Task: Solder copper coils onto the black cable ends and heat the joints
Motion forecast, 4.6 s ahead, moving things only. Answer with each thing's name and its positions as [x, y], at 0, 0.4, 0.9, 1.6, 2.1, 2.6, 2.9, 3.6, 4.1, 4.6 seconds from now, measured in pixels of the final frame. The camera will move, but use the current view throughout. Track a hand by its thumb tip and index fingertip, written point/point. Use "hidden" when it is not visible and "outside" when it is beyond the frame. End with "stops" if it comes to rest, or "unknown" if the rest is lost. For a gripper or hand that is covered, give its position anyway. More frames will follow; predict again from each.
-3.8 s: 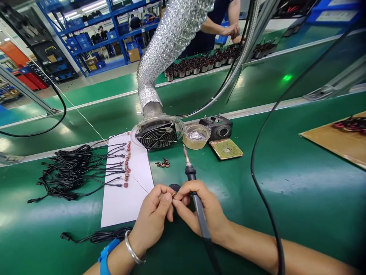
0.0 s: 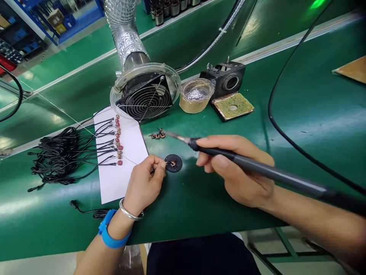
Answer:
soldering iron: [249, 164] [184, 173] [186, 171] [264, 192] [271, 183] [271, 184] [270, 185] [277, 186] [238, 166] [193, 169]
bundled black cable: [100, 214] [100, 214] [100, 216] [103, 216] [106, 216] [108, 215] [108, 215] [109, 215] [107, 213] [106, 213]
thin silver solder wire: [97, 137] [96, 140] [95, 138] [100, 139] [104, 140] [106, 140] [107, 140] [109, 143] [104, 139] [103, 138]
left hand: [164, 163]/[164, 169] [164, 166]/[166, 173] [167, 164]/[166, 175] [168, 168]/[168, 175] [171, 166]/[170, 175] [171, 167]/[171, 175] [172, 167]/[171, 175] [171, 167]/[170, 176] [167, 162]/[167, 171] [168, 165]/[168, 174]
right hand: [205, 157]/[193, 148] [172, 166]/[164, 169] [177, 168]/[166, 167] [218, 179]/[205, 167] [223, 175]/[216, 170] [224, 177]/[216, 172] [223, 178]/[216, 173] [228, 177]/[219, 171] [203, 157]/[192, 148] [177, 165]/[167, 165]

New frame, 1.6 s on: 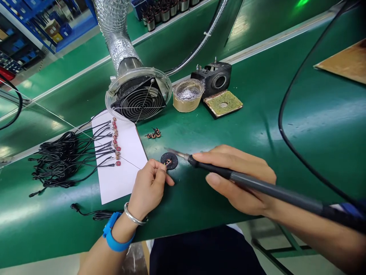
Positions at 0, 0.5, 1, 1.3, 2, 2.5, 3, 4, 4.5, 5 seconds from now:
soldering iron: [246, 180] [255, 173] [255, 174] [254, 175] [259, 174] [224, 158] [186, 165] [193, 164] [252, 153] [250, 152]
thin silver solder wire: [98, 141] [102, 142] [104, 142] [105, 142] [106, 144] [102, 141] [101, 139] [100, 135] [104, 142] [107, 141]
left hand: [164, 166]/[164, 173] [167, 164]/[167, 173] [167, 165]/[168, 173] [168, 164]/[168, 172] [167, 165]/[167, 174] [163, 161]/[164, 169] [163, 163]/[165, 172] [167, 161]/[164, 169] [168, 158]/[167, 167] [168, 158]/[167, 167]
right hand: [208, 172]/[194, 161] [214, 168]/[206, 164] [214, 170]/[206, 166] [214, 171]/[206, 167] [218, 170]/[208, 164] [194, 152]/[182, 145] [171, 162]/[162, 163] [178, 160]/[169, 160] [213, 153]/[204, 150] [212, 154]/[204, 151]

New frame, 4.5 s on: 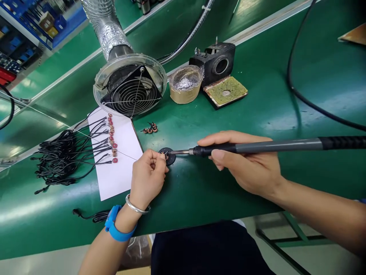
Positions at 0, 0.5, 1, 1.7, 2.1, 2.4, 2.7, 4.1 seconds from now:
soldering iron: [252, 147] [249, 147] [250, 149] [252, 149] [258, 146] [255, 147] [261, 146] [345, 109]
bundled black cable: [101, 217] [102, 216] [103, 215] [105, 213] [105, 212] [106, 211] [106, 211] hidden
thin silver solder wire: [96, 141] [98, 140] [97, 142] [95, 141] [96, 142] [96, 141] [96, 142] [87, 146]
right hand: [209, 148]/[200, 146] [208, 150]/[200, 147] [209, 151]/[199, 148] [208, 152]/[200, 150] [211, 151]/[202, 149] [210, 152]/[201, 151] [212, 150]/[203, 148] [255, 113]/[254, 83]

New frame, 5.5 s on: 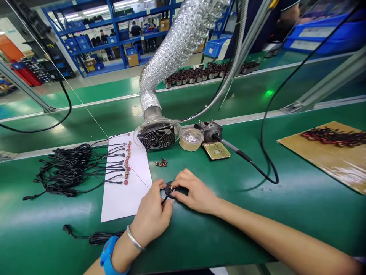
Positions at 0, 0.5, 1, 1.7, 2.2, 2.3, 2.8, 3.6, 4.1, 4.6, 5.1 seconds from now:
bundled black cable: [103, 238] [111, 231] [112, 228] [116, 225] [119, 223] [119, 224] [119, 223] [121, 222] [121, 221] [108, 239] [110, 235]
small copper coil: [172, 188] [187, 195] [188, 196] [194, 196] [195, 199] [196, 198] [195, 198] [195, 199] [193, 196] stops
left hand: [170, 200]/[164, 183] [176, 201]/[177, 201] [174, 203]/[176, 204] [178, 206]/[182, 205] [178, 206]/[182, 204] [177, 205]/[182, 203] [178, 206]/[183, 204] [179, 206]/[184, 205] [178, 203]/[181, 200] [183, 209]/[182, 205] [177, 204]/[181, 201]
right hand: [173, 192]/[172, 190] [186, 208]/[184, 189] [189, 211]/[187, 193] [189, 201]/[190, 205] [192, 202]/[187, 204] [195, 202]/[190, 205] [190, 204]/[191, 204] [191, 204]/[194, 206] [185, 203]/[189, 204] [185, 202]/[186, 204] [186, 204]/[181, 198]

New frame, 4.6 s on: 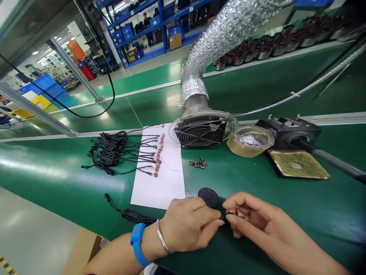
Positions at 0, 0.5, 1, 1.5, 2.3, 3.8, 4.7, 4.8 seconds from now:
bundled black cable: [136, 218] [133, 213] [134, 213] [138, 216] [102, 183] [106, 179] stops
small copper coil: [239, 213] [236, 213] [242, 216] hidden hidden [158, 183] stops
thin silver solder wire: [141, 126] [141, 126] [141, 126] [141, 126] hidden [152, 99] [217, 102] [217, 102]
left hand: [222, 222]/[220, 216] [214, 213]/[220, 211] [215, 215]/[219, 211] [223, 226]/[220, 216] [85, 187]/[87, 182] [144, 169]/[146, 172] [144, 162]/[146, 164] [144, 163]/[146, 166]
right hand: [226, 215]/[225, 216] [227, 218]/[220, 209] [230, 215]/[229, 219] [235, 221]/[230, 223] [150, 184]/[150, 186] [183, 109]/[189, 109] [156, 163]/[155, 165] [156, 163]/[155, 166]

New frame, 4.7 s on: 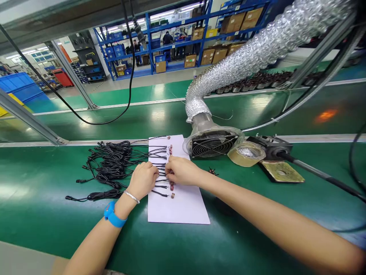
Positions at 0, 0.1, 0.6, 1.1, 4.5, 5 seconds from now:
left hand: [156, 173]/[157, 175] [156, 174]/[156, 177] [150, 151]/[154, 148] [144, 157]/[148, 154] [156, 168]/[159, 171] [155, 165]/[158, 168]
right hand: [170, 174]/[168, 176] [169, 174]/[168, 177] [162, 138]/[161, 136] unknown

